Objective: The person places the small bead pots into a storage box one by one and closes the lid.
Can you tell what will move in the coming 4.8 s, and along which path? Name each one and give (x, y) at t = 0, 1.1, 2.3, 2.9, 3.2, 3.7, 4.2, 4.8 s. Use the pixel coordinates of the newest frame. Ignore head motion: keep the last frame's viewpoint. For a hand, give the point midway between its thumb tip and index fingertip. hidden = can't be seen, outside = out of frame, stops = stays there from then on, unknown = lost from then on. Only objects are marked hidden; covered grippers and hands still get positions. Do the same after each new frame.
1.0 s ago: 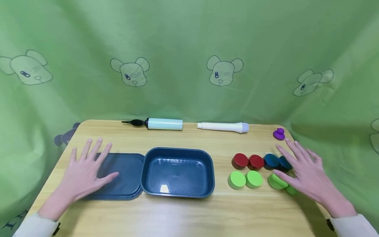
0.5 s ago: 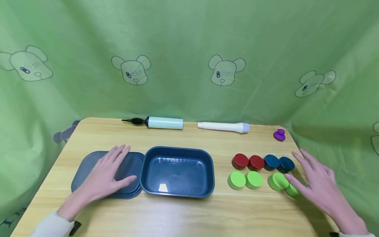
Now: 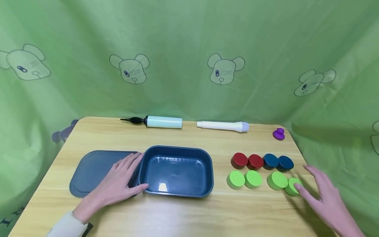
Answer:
green bead pot: (293, 187) (295, 186) (282, 177) (222, 169) (201, 167) (183, 160) (167, 161) (163, 162)
right hand: (309, 173) (301, 185) (286, 176) (229, 168) (210, 166) (192, 160) (176, 160) (173, 159)

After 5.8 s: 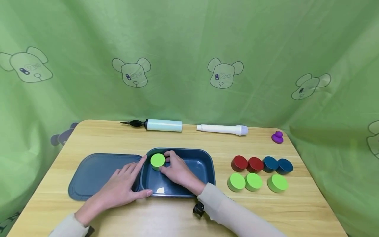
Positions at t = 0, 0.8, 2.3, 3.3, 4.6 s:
green bead pot: (277, 183) (277, 183) (277, 183) (279, 182) (261, 167)
right hand: (173, 160) (201, 157) (285, 168) (286, 179) (267, 165)

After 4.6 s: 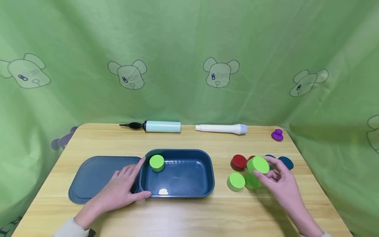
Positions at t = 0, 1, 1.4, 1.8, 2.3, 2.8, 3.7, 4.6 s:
green bead pot: (258, 166) (197, 164) (182, 164) (176, 165) (172, 163) stops
right hand: (266, 163) (205, 163) (190, 163) (185, 164) (183, 163) (184, 162) (209, 158) (257, 162)

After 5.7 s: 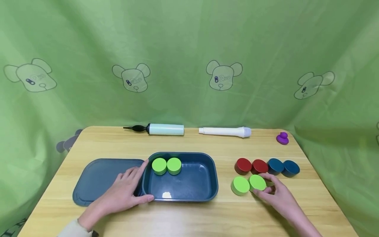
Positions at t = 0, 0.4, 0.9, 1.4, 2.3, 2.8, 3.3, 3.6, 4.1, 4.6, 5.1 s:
green bead pot: (257, 184) (262, 183) (254, 177) (234, 168) (199, 163) (189, 167) stops
right hand: (264, 181) (270, 179) (262, 174) (242, 166) (207, 161) (198, 164) (197, 164) (199, 164) (205, 165) (218, 164) (234, 167)

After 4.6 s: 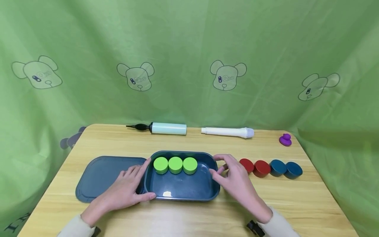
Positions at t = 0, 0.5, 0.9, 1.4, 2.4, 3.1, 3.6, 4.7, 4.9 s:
green bead pot: (242, 186) (242, 186) (242, 186) (242, 186) (237, 176) (215, 167) (207, 168) (204, 167) (203, 167)
right hand: (221, 164) (237, 168) (246, 176) (249, 182) (245, 175) (223, 165) (215, 166) (213, 167) (214, 169)

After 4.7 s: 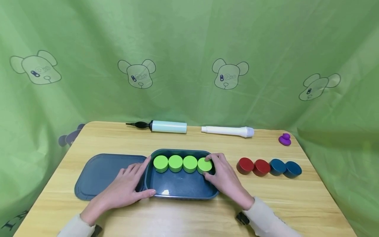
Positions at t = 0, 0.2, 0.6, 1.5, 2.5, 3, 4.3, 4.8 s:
right hand: (214, 166) (214, 167) (215, 165) (242, 158) (285, 157) (297, 159) (301, 167) (308, 167)

